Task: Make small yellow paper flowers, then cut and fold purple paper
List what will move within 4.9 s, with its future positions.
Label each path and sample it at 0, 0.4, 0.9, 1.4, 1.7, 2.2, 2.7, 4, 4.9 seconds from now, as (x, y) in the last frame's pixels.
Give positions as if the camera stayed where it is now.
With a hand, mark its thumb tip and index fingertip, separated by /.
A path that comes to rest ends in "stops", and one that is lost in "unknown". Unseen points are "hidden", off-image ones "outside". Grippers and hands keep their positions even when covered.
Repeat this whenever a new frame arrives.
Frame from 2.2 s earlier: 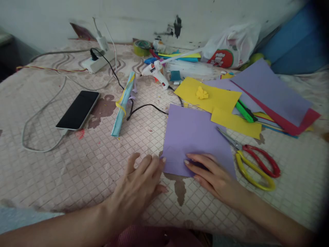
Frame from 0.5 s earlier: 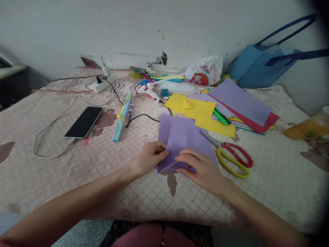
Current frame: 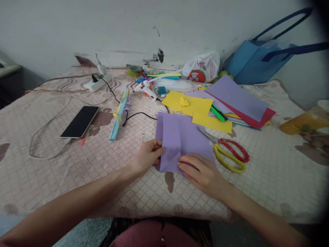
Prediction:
small purple paper piece: (171, 143) (170, 147) (167, 148) (166, 146) (165, 144) (167, 149) (167, 150) (164, 149) (164, 143)
left hand: (168, 149)/(166, 149) (158, 158)/(162, 134) (170, 169)/(176, 170) (173, 167)/(176, 166) (172, 166)/(175, 166) (169, 168)/(173, 168) (167, 166)/(171, 166) (175, 169)/(176, 171) (178, 162)/(174, 164)
right hand: (185, 170)/(178, 167) (192, 171)/(184, 169) (196, 174)/(186, 171) (191, 175)/(186, 172) (191, 171)/(187, 171) (191, 175)/(185, 170) (190, 176)/(186, 171) (195, 174)/(189, 173) (188, 163)/(192, 166)

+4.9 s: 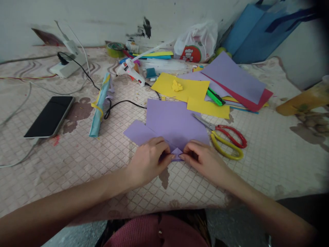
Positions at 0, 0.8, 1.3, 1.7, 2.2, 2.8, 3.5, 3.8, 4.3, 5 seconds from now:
left hand: (172, 156)/(167, 158) (168, 152)/(163, 155) stops
right hand: (183, 155)/(187, 158) (182, 152)/(188, 156) (183, 155)/(188, 156) (194, 163)/(186, 152) (196, 170)/(184, 158) (194, 169)/(184, 156) (195, 170)/(183, 156) (194, 169)/(184, 156) (194, 168)/(183, 155) (190, 170)/(180, 156)

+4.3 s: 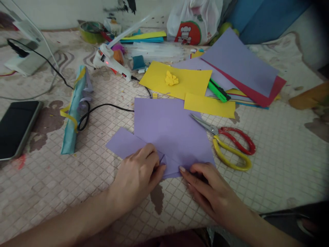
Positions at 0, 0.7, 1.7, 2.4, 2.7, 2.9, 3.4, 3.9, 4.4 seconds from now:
small purple paper piece: (144, 145) (143, 145) (142, 145) (146, 155) (147, 156) (147, 156) stops
left hand: (161, 165)/(155, 170) (161, 164)/(155, 169) (162, 163)/(157, 166) (162, 194)/(167, 184) (158, 198)/(163, 182) (154, 200)/(160, 183) (156, 200)/(159, 181) (158, 199)/(164, 179) (150, 203)/(153, 183)
right hand: (193, 185)/(180, 170) (188, 187)/(177, 170) (173, 177)/(166, 158) (173, 177)/(166, 159) (174, 176)/(166, 159) (176, 177)/(167, 159) (178, 190)/(166, 173) (194, 183)/(182, 169) (193, 183)/(181, 169)

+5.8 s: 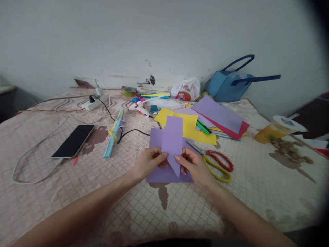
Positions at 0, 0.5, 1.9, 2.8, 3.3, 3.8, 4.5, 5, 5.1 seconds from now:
small purple paper piece: (173, 145) (168, 143) (166, 141) (165, 147) (165, 144) (165, 143) (161, 134) (157, 133) (158, 135)
scissors with red and yellow handles: (213, 161) (213, 161) (213, 161) (212, 161) (211, 161) (210, 161) (202, 169) (194, 170) (194, 171)
left hand: (169, 153)/(167, 160) (168, 152)/(161, 159) (163, 150)/(159, 155) (161, 151)/(158, 152) (161, 151)/(158, 150) (161, 153)/(159, 149) (155, 146)/(155, 144) stops
right hand: (175, 156)/(178, 160) (169, 149)/(171, 153) (160, 163)/(165, 168) (209, 164)/(212, 159) (214, 163)/(217, 161) (211, 168)/(217, 160) (198, 183)/(194, 175) (183, 172)/(186, 177) (180, 175)/(184, 178)

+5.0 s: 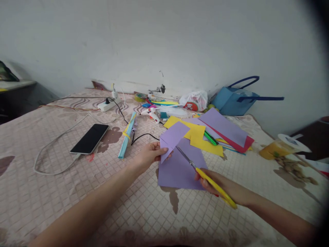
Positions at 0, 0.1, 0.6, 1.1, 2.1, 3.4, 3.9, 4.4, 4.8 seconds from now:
small purple paper piece: (172, 139) (173, 141) (175, 142) (175, 143) (175, 144) (173, 147) (177, 148) (178, 147) (176, 150)
scissors with red and yellow handles: (207, 178) (206, 179) (201, 177) (199, 178) (199, 177) (198, 179) (195, 176) stops
left hand: (170, 150)/(168, 149) (170, 150)/(168, 150) (172, 153)/(171, 152) (173, 154)/(172, 150) (174, 154)/(172, 152) (173, 157)/(173, 154) (176, 161)/(176, 161) stops
right hand: (198, 177)/(198, 184) (196, 180)/(197, 184) (193, 177)/(193, 186) (192, 178)/(192, 187) (194, 175)/(193, 188) (190, 177)/(196, 189) (186, 175)/(189, 185) unknown

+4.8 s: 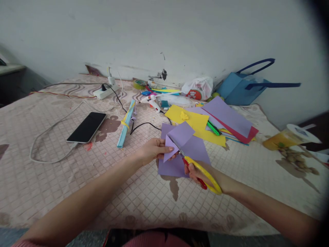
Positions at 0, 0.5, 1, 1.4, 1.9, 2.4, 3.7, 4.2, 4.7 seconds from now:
small purple paper piece: (177, 139) (170, 149) (171, 150) (170, 150) (169, 150) (160, 139) (176, 146) (173, 144) (175, 142)
scissors with red and yellow handles: (194, 167) (194, 167) (194, 167) (193, 166) (196, 159) (209, 153) (214, 148) stops
left hand: (176, 150)/(176, 151) (176, 151)/(177, 151) (177, 153)/(178, 153) (177, 153)/(178, 153) (176, 153)/(176, 153) (165, 138)/(164, 139) (178, 155)/(176, 142) (171, 142)/(172, 145) (171, 142)/(170, 132)
right hand: (188, 164)/(190, 176) (187, 164)/(189, 175) (185, 164)/(188, 173) (181, 165)/(190, 172) (186, 159)/(193, 166) (201, 155)/(205, 151) (180, 145)/(181, 149) (180, 147)/(182, 148) (183, 145)/(181, 141)

